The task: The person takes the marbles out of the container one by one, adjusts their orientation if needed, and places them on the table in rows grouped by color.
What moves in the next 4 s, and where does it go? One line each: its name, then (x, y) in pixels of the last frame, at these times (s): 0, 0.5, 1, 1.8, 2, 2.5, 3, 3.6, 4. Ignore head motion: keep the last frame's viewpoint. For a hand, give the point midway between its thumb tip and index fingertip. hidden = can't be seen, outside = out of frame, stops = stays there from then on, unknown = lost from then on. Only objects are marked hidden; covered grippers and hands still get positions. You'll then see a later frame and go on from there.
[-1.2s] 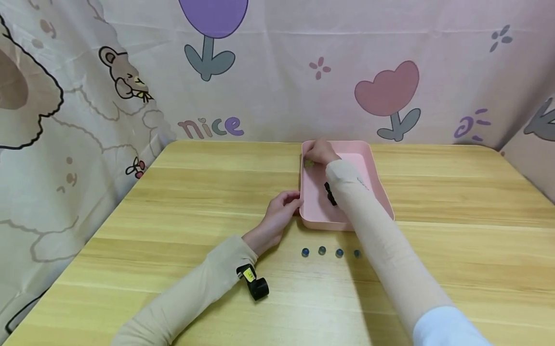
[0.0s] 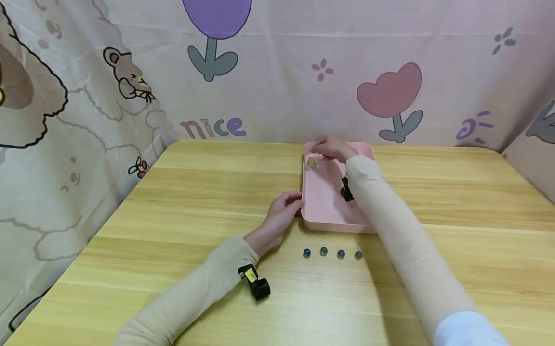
blue glass marble: (312, 151) (316, 150) (312, 151) (325, 160) (329, 164) (341, 170) (344, 188) (354, 218) (359, 225)
right hand: (307, 151) (310, 150) (307, 151) (319, 161) (324, 165) (337, 173) (339, 192) (350, 221) (355, 229)

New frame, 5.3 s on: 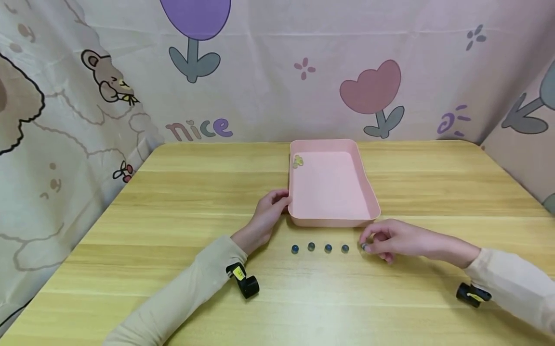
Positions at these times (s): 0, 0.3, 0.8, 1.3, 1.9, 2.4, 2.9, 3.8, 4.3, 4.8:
right hand: (361, 252) (360, 253) (359, 254) (358, 253) (358, 252) (352, 252) (362, 251) (355, 202) (327, 169) (302, 146)

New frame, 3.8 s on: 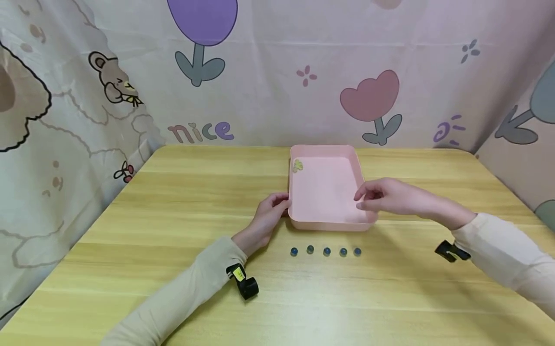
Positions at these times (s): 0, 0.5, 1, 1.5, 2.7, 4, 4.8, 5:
right hand: (354, 206) (327, 173) (302, 151) (295, 157) (290, 171) (290, 171) (296, 159) (299, 156)

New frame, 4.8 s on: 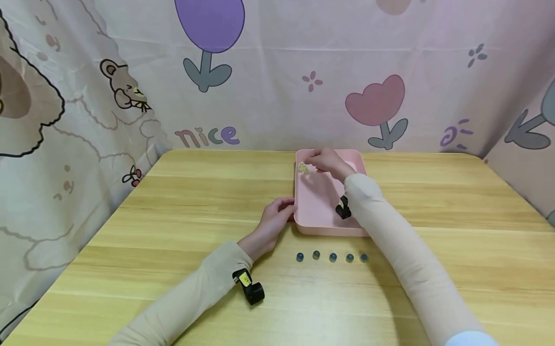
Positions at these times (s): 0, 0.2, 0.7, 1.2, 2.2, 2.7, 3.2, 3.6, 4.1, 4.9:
yellow glass marble: (306, 161) (309, 159) (318, 158) (318, 161) (315, 157) (316, 160) (346, 164) (361, 172) (361, 175) (361, 168)
right hand: (301, 164) (305, 161) (314, 159) (314, 161) (311, 158) (312, 162) (341, 164) (356, 175) (357, 179) (356, 169)

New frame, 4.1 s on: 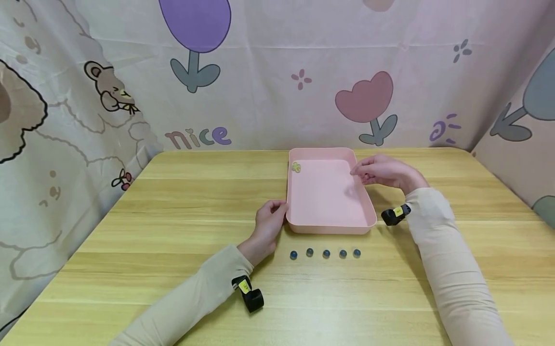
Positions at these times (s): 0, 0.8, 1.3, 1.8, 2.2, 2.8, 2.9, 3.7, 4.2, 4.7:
yellow glass marble: (353, 172) (352, 165) (335, 173) (324, 192) (318, 210) (314, 239) (313, 244) (299, 280) (293, 277) (291, 274)
right hand: (348, 175) (348, 166) (331, 175) (320, 196) (314, 214) (310, 245) (309, 251) (294, 288) (285, 283) (284, 282)

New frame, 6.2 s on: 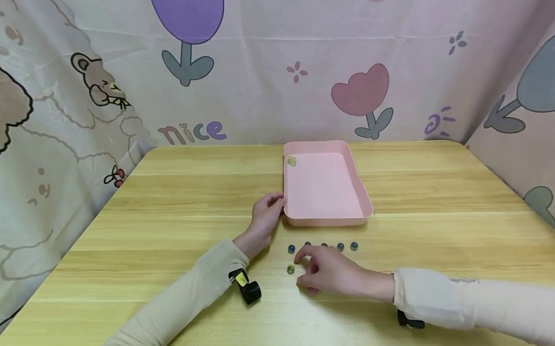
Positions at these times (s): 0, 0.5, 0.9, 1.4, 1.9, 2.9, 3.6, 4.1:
right hand: (291, 278) (303, 286) (307, 289) (306, 271) (301, 185) (292, 161) stops

